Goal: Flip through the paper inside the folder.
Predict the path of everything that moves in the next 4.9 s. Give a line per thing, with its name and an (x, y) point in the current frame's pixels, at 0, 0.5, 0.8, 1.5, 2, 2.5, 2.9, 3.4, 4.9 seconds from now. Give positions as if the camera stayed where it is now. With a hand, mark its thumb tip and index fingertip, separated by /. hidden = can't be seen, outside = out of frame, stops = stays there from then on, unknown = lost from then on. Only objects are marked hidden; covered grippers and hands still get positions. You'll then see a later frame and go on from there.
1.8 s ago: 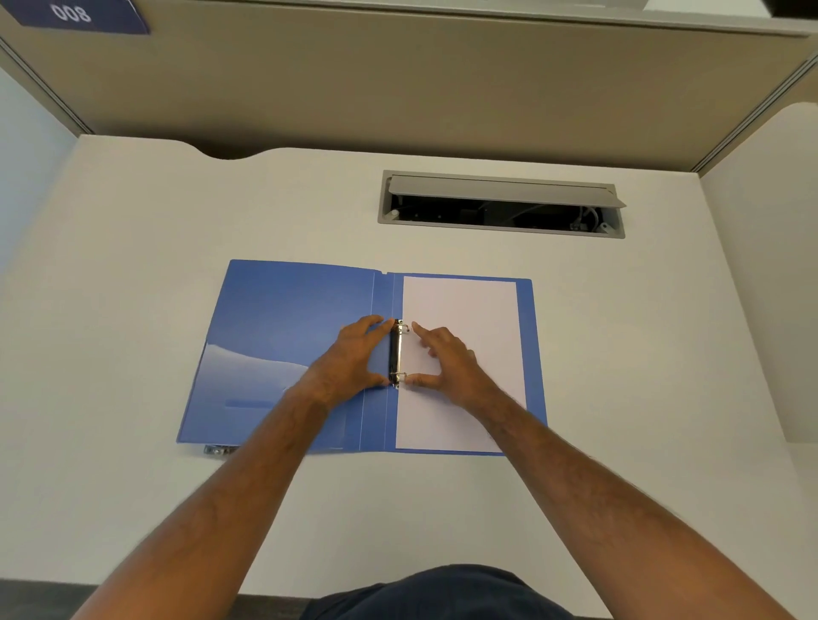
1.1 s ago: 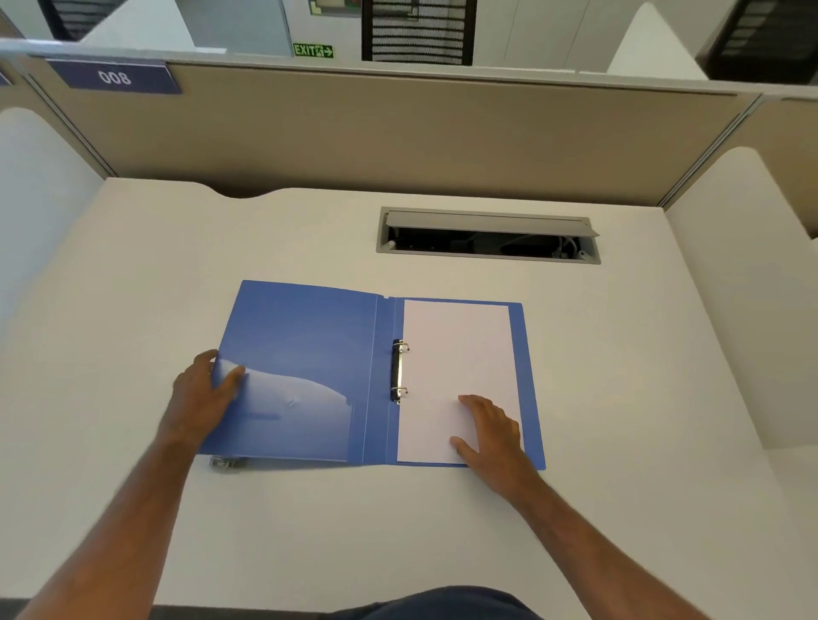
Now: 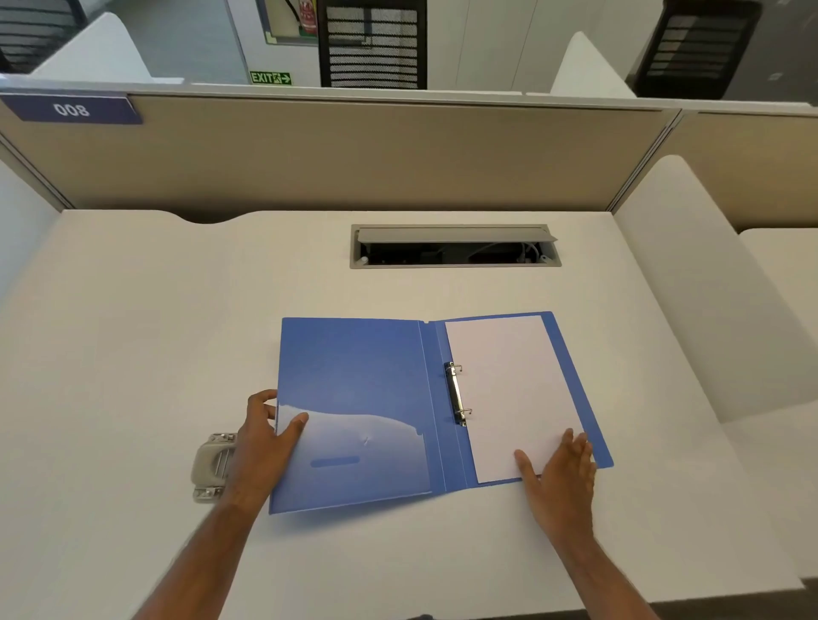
white paper sheets: (514, 396) (510, 396) (509, 391) (483, 392) (456, 405) (458, 404) (459, 405) (473, 397) (462, 404)
right hand: (520, 453)/(571, 434) (518, 454)/(564, 431) (505, 443)/(541, 421) (438, 451)/(460, 414) (502, 446)/(521, 433) (526, 458)/(572, 433) (528, 457)/(566, 428) (499, 445)/(524, 412) (522, 461)/(580, 442)

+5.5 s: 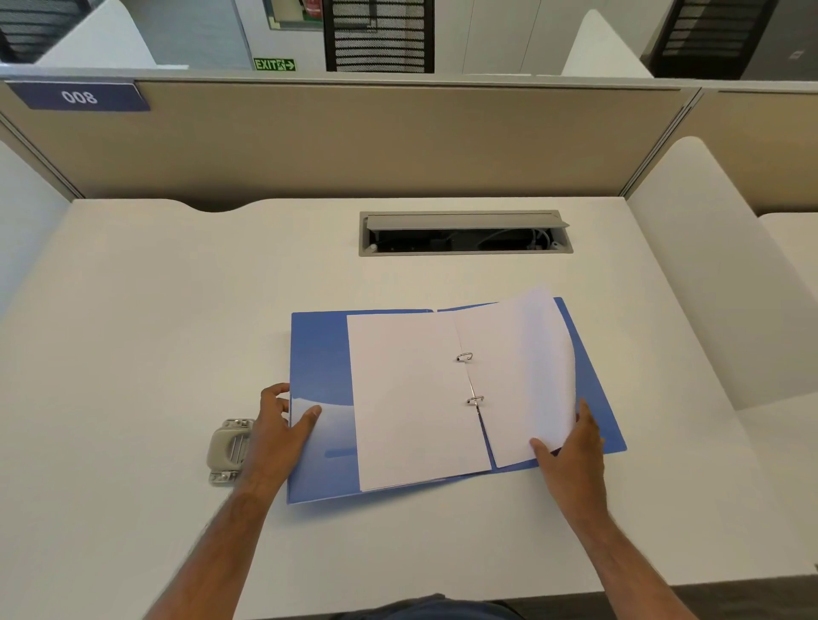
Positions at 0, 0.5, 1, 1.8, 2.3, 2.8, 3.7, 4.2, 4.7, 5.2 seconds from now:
white paper sheets: (473, 390) (473, 390) (474, 390) (459, 381) (468, 392) (474, 391) (437, 384) (404, 393) stops
left hand: (316, 407)/(291, 390) (316, 407)/(291, 390) (316, 407)/(291, 390) (316, 407)/(291, 389) (316, 408)/(292, 391) (316, 408)/(291, 391) (313, 402)/(291, 385) (310, 402)/(288, 381) (304, 416)/(284, 395) (359, 439)/(323, 428)
right hand: (534, 443)/(579, 406) (591, 420)/(612, 411) (575, 416)/(580, 418) (422, 431)/(427, 435) (467, 422)/(461, 420) (545, 442)/(597, 420) (476, 431)/(495, 394) (476, 423)/(483, 397) (471, 455)/(488, 412) (465, 462)/(467, 422)

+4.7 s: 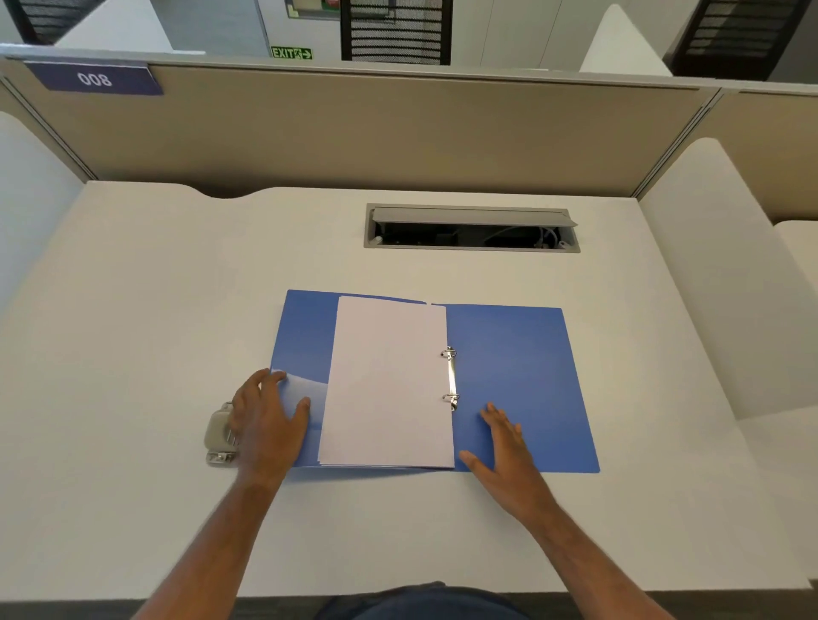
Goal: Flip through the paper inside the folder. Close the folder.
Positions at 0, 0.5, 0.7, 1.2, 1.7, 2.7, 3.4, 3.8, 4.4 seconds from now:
white paper sheets: (389, 381) (389, 381) (396, 386) (400, 384) (417, 376) (482, 358) (486, 372) (506, 376) (510, 377)
left hand: (301, 403)/(282, 381) (354, 429)/(319, 416) (374, 429)/(321, 413) (383, 431)/(326, 411) (390, 416)/(372, 409) (489, 409)/(472, 377) (517, 414)/(493, 379) (445, 377)/(437, 360) (451, 385)/(448, 369)
right hand: (464, 450)/(484, 408) (458, 457)/(462, 417) (455, 462)/(460, 419) (458, 464)/(462, 417) (460, 462)/(462, 417) (462, 477)/(485, 408) (503, 447)/(517, 400) (547, 405)/(546, 394) (563, 411)/(563, 402)

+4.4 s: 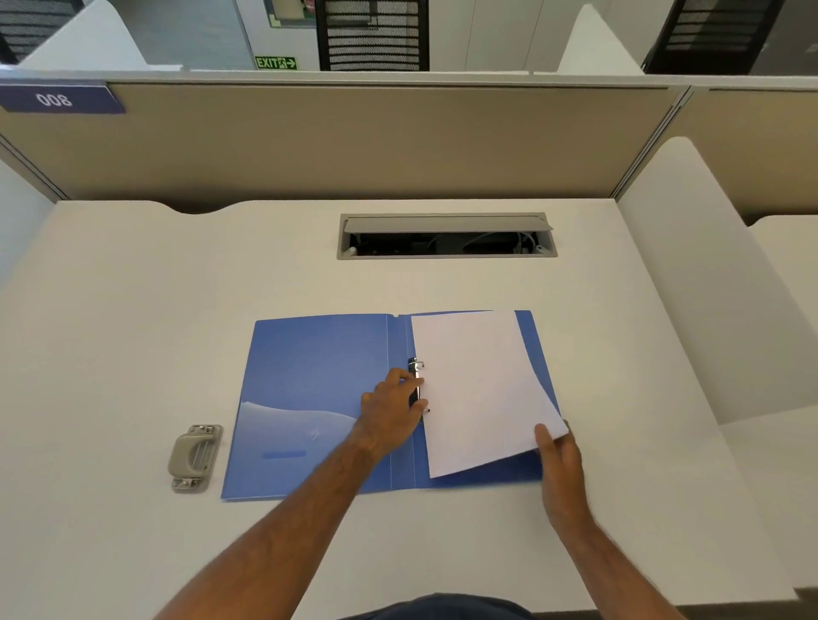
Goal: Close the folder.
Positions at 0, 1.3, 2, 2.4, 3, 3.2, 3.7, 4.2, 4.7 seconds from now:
left hand: (423, 399)/(421, 382) (424, 424)/(415, 348) (437, 419)/(419, 354) (434, 417)/(420, 357) (433, 409)/(418, 356) (431, 408)/(418, 355) (329, 415)/(308, 381) (275, 405)/(241, 390) (250, 372)/(220, 358)
right hand: (535, 424)/(535, 414) (441, 428)/(439, 398) (442, 426)/(436, 387) (443, 425)/(431, 388) (441, 419)/(430, 381) (441, 420)/(430, 380) (445, 431)/(446, 394) (453, 435)/(459, 394) (453, 438)/(460, 397)

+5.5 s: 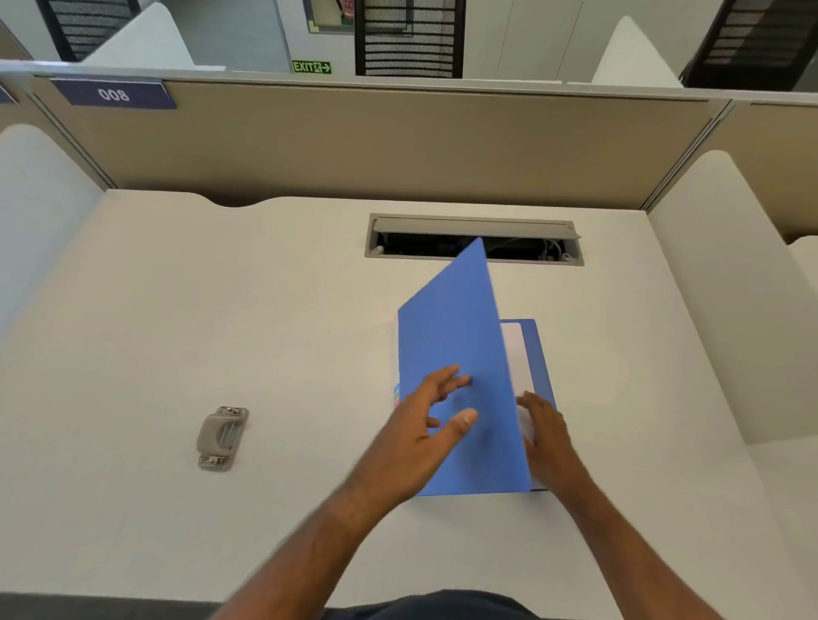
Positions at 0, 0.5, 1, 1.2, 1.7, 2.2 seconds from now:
blue ring binder: (463, 390) (480, 401) (468, 401) (443, 403) (418, 411) (415, 411)
left hand: (468, 410)/(459, 365) (421, 424)/(394, 406) (412, 421)/(397, 408) (385, 418)/(373, 407) (361, 427)/(340, 401) (383, 409)/(360, 364)
right hand: (512, 427)/(513, 410) (585, 385)/(558, 395) (526, 435)/(528, 407) (503, 439)/(506, 411) (465, 434)/(478, 404) (441, 416)/(468, 376)

